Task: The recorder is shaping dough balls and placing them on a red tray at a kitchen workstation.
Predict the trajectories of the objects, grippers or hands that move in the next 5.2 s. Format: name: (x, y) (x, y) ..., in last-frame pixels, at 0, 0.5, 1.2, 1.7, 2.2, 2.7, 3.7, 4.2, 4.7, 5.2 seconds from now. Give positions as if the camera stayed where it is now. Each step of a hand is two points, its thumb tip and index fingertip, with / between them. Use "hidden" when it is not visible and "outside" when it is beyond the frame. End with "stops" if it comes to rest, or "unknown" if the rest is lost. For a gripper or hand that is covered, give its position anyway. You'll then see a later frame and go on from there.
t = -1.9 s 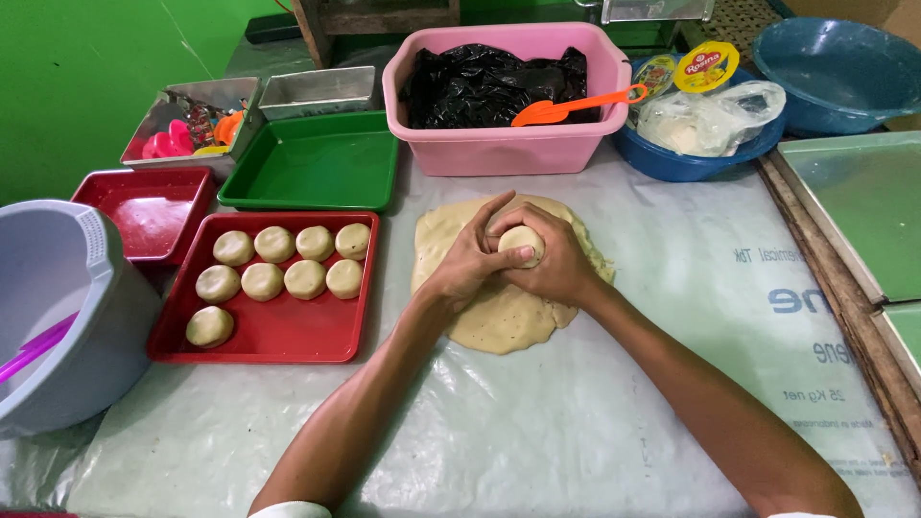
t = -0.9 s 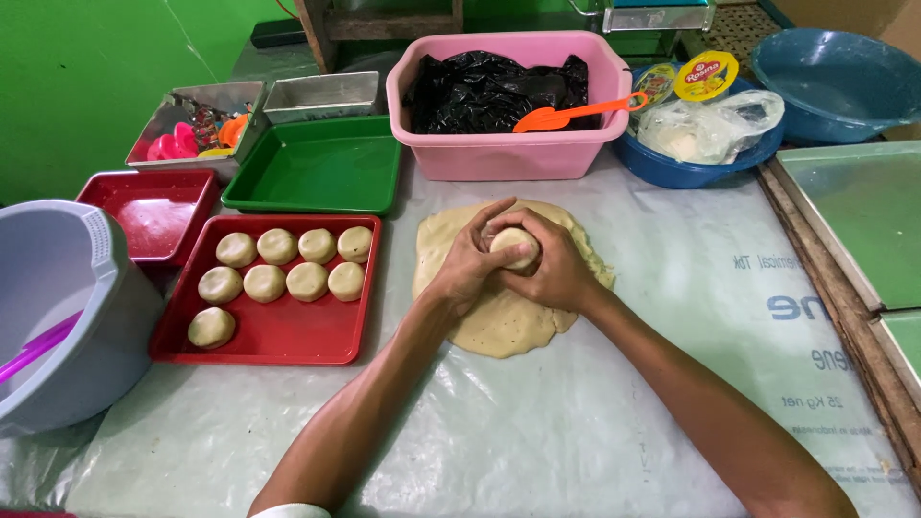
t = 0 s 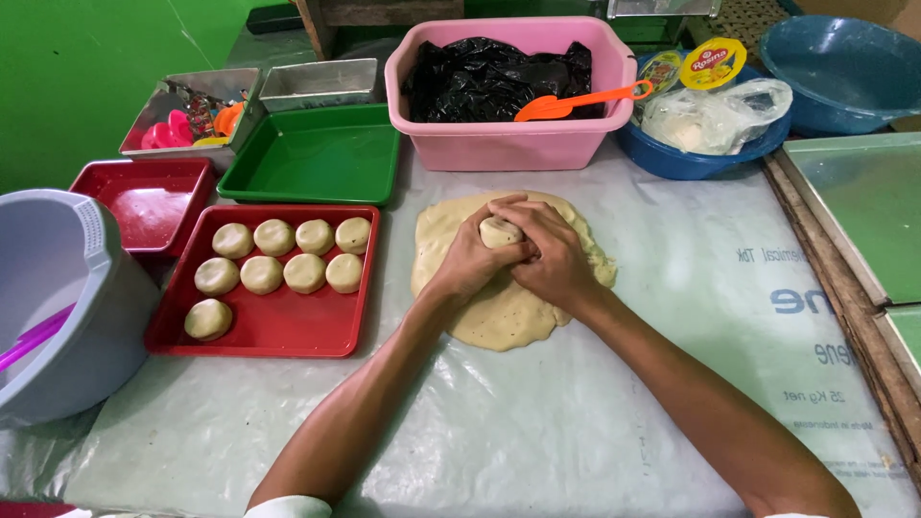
pale dough ball: (499, 232) (500, 237) (500, 236) (494, 238) (492, 235) (494, 237) (507, 236) (519, 245) (525, 250) (511, 235)
left hand: (540, 255)/(526, 201) (536, 261)/(526, 203) (534, 260)/(511, 189) (537, 258)/(520, 193) (533, 256)/(518, 195) (534, 258)/(518, 196) (511, 224)/(507, 193) (532, 251)/(511, 194) (523, 237)/(506, 196) (515, 226)/(520, 197)
right hand: (508, 236)/(491, 213) (509, 237)/(485, 219) (512, 242)/(484, 216) (500, 244)/(485, 225) (501, 243)/(488, 219) (499, 239)/(488, 219) (491, 263)/(495, 197) (496, 256)/(498, 225) (500, 258)/(493, 236) (493, 258)/(499, 218)

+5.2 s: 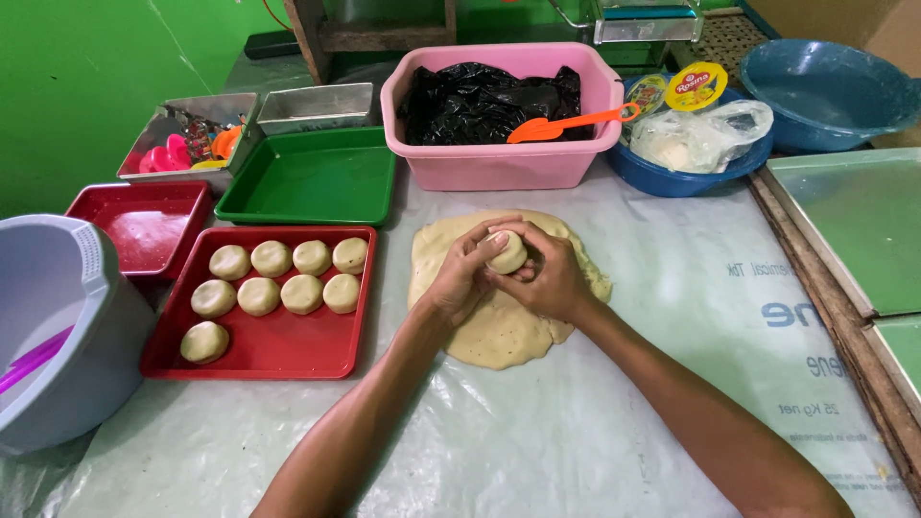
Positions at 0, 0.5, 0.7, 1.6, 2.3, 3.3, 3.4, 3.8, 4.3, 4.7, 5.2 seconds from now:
left hand: (509, 243)/(514, 214) (538, 272)/(523, 216) (544, 269)/(525, 235) (541, 280)/(527, 255) (540, 281)/(531, 257) (539, 280)/(523, 250) (534, 272)/(518, 240) (504, 233)/(516, 239) (510, 246)/(513, 236) (525, 260)/(519, 264) (530, 262)/(529, 257)
right hand: (488, 275)/(493, 235) (515, 257)/(493, 236) (514, 258)/(494, 226) (502, 263)/(481, 246) (506, 269)/(484, 246) (507, 261)/(486, 236) (509, 256)/(490, 231) (502, 265)/(494, 224) (488, 269)/(494, 234) stops

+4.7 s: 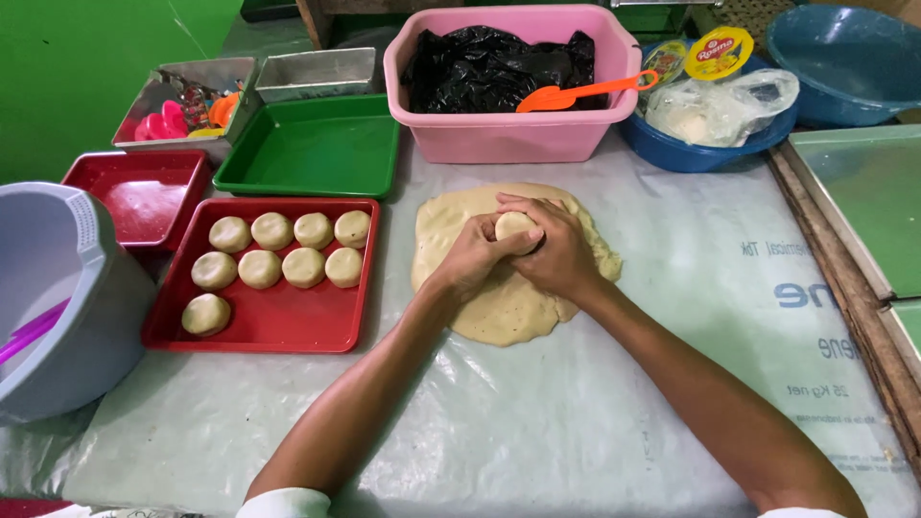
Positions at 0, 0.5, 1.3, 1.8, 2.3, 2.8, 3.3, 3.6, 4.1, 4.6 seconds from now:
pale dough ball: (517, 230) (527, 236) (518, 227) (551, 172) (245, 237) (243, 304) (241, 315) stops
left hand: (534, 232)/(527, 237) (538, 234)/(537, 229) (527, 235)/(524, 226) (460, 188)/(529, 219) (484, 227)/(515, 224) (503, 232)/(537, 246) (459, 260)/(453, 266) (513, 250)/(522, 248) (587, 285)/(581, 222) (617, 316)/(601, 208)
right hand: (506, 245)/(499, 212) (502, 241)/(500, 220) (497, 252)/(483, 201) (545, 162)/(540, 140) (241, 286)/(205, 233) (243, 315)/(230, 292) (271, 306)/(252, 290) (492, 240)/(482, 217) (590, 289)/(587, 214) (600, 280)/(588, 211)

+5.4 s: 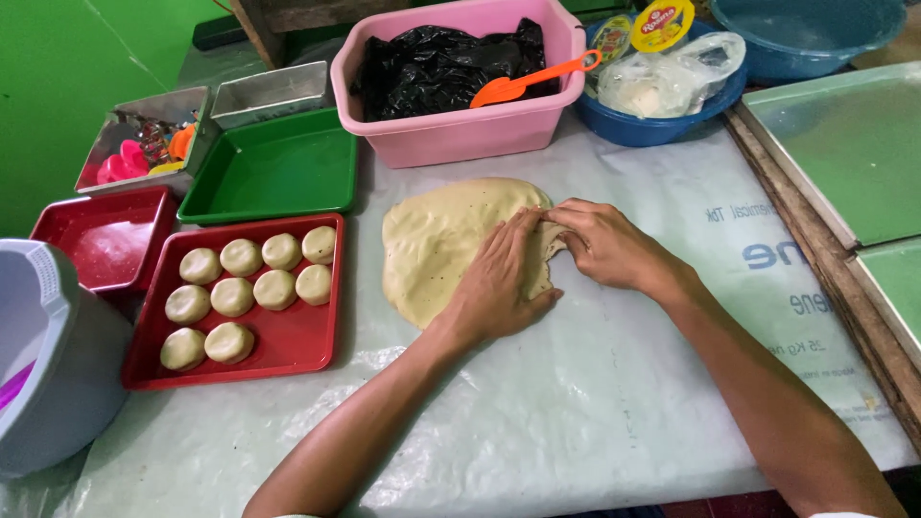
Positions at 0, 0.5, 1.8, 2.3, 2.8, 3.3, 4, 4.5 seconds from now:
pale dough ball: (555, 237) (562, 243) (623, 217) (589, 237) (617, 203) (581, 229) (578, 244) (591, 236)
left hand: (559, 297)/(539, 212) (548, 298)/(543, 219) (539, 291)/(542, 239) stops
right hand: (561, 235)/(544, 231) (553, 258)/(547, 225) (629, 217)/(605, 211) (563, 224)/(564, 203) (585, 186)/(605, 232) (583, 247)/(572, 220) (571, 264)/(575, 238) (576, 200)/(563, 205)

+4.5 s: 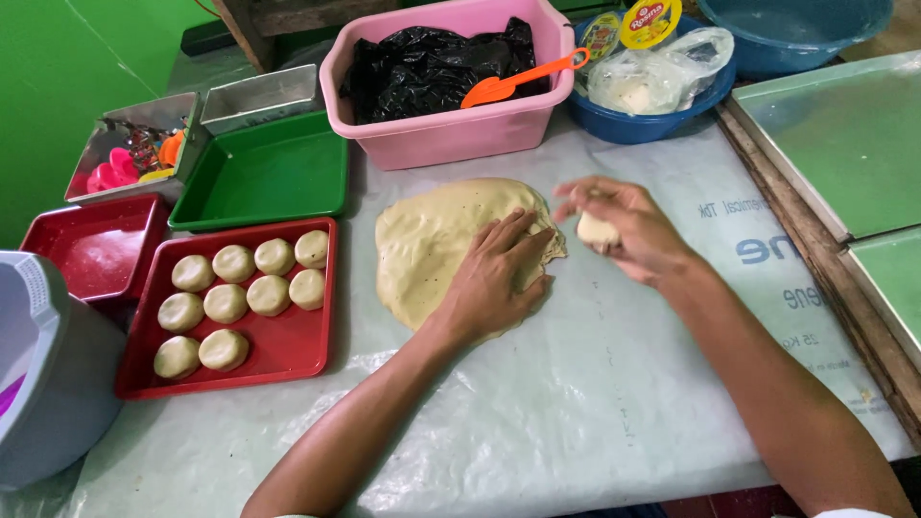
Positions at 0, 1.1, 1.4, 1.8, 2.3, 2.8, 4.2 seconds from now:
pale dough ball: (597, 229) (497, 260) (477, 243) (484, 247) (481, 246) (478, 244) hidden
left hand: (548, 283)/(553, 230) (533, 281)/(537, 246) (523, 236)/(510, 259) (519, 238)/(500, 270) (507, 230)/(512, 255) (504, 240)/(505, 214) (459, 197)/(522, 197)
right hand: (581, 193)/(568, 199) (508, 276)/(501, 247) (515, 278)/(507, 223) (526, 244)/(520, 224) (533, 232)/(522, 223) (540, 228)/(523, 224) (494, 254)/(493, 203)

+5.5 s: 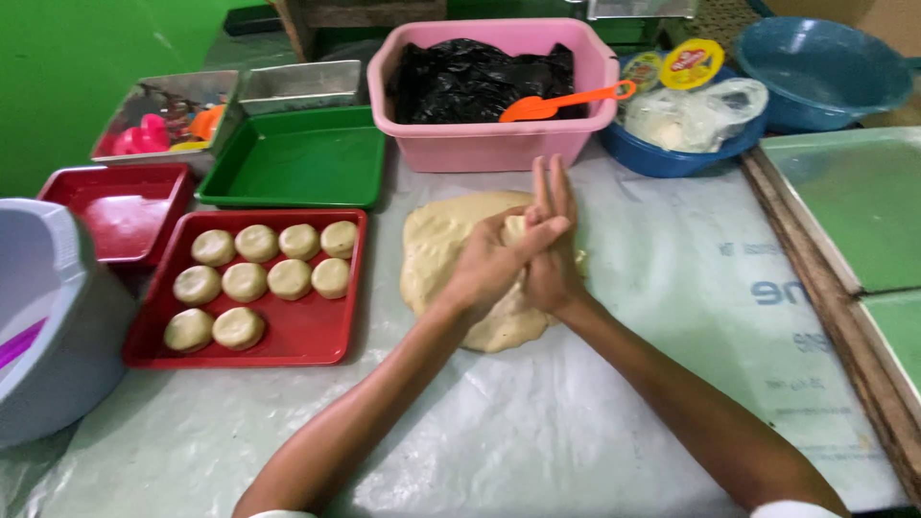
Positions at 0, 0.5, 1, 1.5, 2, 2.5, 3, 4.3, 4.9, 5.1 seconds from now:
pale dough ball: (515, 227) hidden hidden hidden (465, 262) (549, 266) (529, 250) (506, 254) (479, 261) (544, 263)
left hand: (556, 228)/(549, 206) (506, 202)/(502, 258) (459, 191)/(528, 210) (434, 194)/(500, 178) (411, 196)/(441, 140) (544, 300)/(532, 178) (550, 292)/(500, 170) (527, 276)/(476, 168) (448, 228)/(433, 151) (557, 303)/(502, 190)
right hand: (532, 209)/(537, 156) (533, 208)/(515, 165) (494, 229)/(490, 201) (438, 329)/(454, 240) (484, 262)/(473, 204) (578, 199)/(532, 175) (586, 177)/(511, 139) (562, 216)/(505, 179) (505, 268)/(480, 184) (584, 222)/(548, 139)

